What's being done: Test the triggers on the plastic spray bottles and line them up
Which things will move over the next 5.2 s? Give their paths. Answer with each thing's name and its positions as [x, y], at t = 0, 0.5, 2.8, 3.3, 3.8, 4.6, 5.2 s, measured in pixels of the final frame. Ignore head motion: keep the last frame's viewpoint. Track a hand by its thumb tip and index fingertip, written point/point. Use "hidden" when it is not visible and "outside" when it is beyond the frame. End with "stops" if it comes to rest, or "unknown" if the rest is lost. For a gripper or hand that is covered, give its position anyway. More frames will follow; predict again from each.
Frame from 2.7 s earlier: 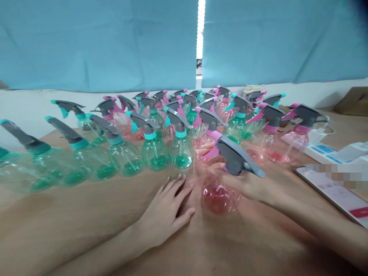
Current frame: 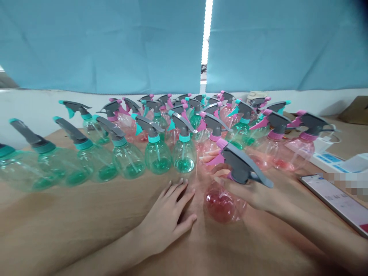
pink spray bottle with grey trigger head: [229, 187] [228, 187] hidden [231, 188] [256, 174] [253, 152] [238, 142]

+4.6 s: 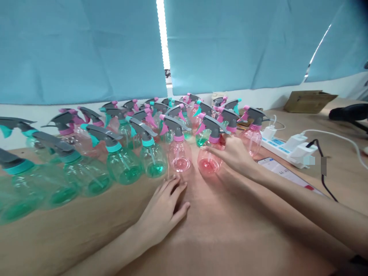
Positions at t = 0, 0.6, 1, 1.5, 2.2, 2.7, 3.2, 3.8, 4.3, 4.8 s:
pink spray bottle with grey trigger head: [212, 150] [202, 142] [204, 139] stops
pink spray bottle with grey trigger head: [229, 129] [229, 129] [229, 129] [229, 129] [243, 146] [227, 182] [151, 218] [164, 196] [167, 186] [158, 185]
left hand: [186, 203]/[187, 185] [187, 204]/[187, 187] [186, 203]/[187, 186] [199, 201]/[202, 189] [205, 199]/[209, 188] [185, 214]/[191, 199] [149, 223]/[154, 206] [159, 225]/[162, 202] [161, 225]/[164, 201] [160, 224]/[164, 199]
right hand: [204, 145]/[218, 147] [196, 139]/[204, 138] [220, 144]/[221, 139] [227, 134]/[235, 126] [232, 143]/[241, 144] [221, 182]/[230, 177] [172, 203]/[164, 159] [172, 176]/[178, 176] [173, 171]/[183, 174] [163, 170]/[180, 175]

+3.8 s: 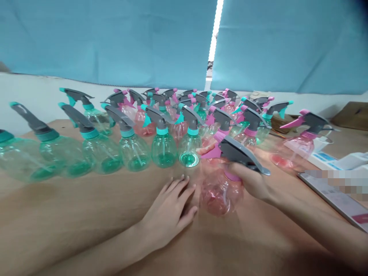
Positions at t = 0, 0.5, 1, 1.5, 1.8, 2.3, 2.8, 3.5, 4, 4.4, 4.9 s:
pink spray bottle with grey trigger head: [225, 179] [228, 171] [237, 165] [237, 165] [236, 167] [238, 165] [237, 165] [239, 167] [238, 165] [238, 167] [237, 168]
right hand: [221, 164]/[226, 165] [222, 159]/[232, 164] [221, 155]/[240, 163] [219, 157]/[232, 167] [217, 157]/[237, 164] [218, 155]/[243, 164] [219, 153]/[235, 166] [220, 157]/[232, 162] [218, 156]/[237, 165] [219, 157]/[225, 165] [218, 159]/[225, 170]

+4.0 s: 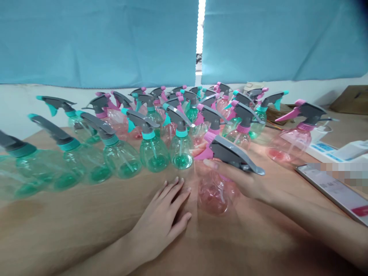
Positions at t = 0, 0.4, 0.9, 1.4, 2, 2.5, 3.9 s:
right hand: [205, 163]/[226, 171] [207, 163]/[213, 171] [205, 166]/[214, 176] [203, 168]/[214, 178] [212, 173]/[215, 176] [223, 173]/[238, 173] [214, 171]/[212, 171]

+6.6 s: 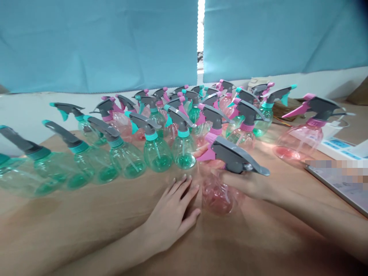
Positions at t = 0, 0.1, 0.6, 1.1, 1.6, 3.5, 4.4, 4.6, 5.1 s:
pink spray bottle with grey trigger head: [225, 179] [226, 178] [227, 177] [226, 177] [225, 177] hidden [226, 180] [226, 182] [228, 188]
left hand: [197, 211]/[199, 187] [199, 209]/[200, 187] [202, 204]/[203, 184] stops
right hand: [219, 173]/[217, 175] [219, 174]/[220, 178] [223, 174]/[232, 177] unknown

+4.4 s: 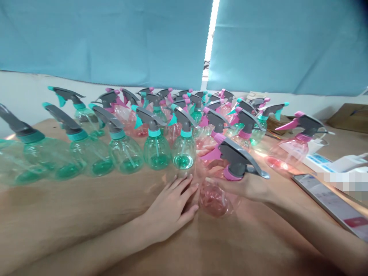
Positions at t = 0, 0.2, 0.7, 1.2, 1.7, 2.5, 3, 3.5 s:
pink spray bottle with grey trigger head: [224, 181] [224, 182] [227, 188] [227, 188] [253, 189] [270, 142] [265, 138] [265, 138]
left hand: [196, 206]/[198, 187] [196, 205]/[199, 186] [196, 205]/[198, 186] [196, 203]/[197, 187] [210, 207]/[210, 189] [255, 202]/[257, 185] [251, 201]/[257, 184] [253, 198]/[258, 184]
right hand: [208, 180]/[208, 179] [213, 175]/[218, 180] [215, 177]/[229, 187] [211, 181]/[207, 171] [249, 194]/[250, 186] [266, 140]/[276, 138] [269, 141]/[274, 131] [305, 135]/[309, 132]

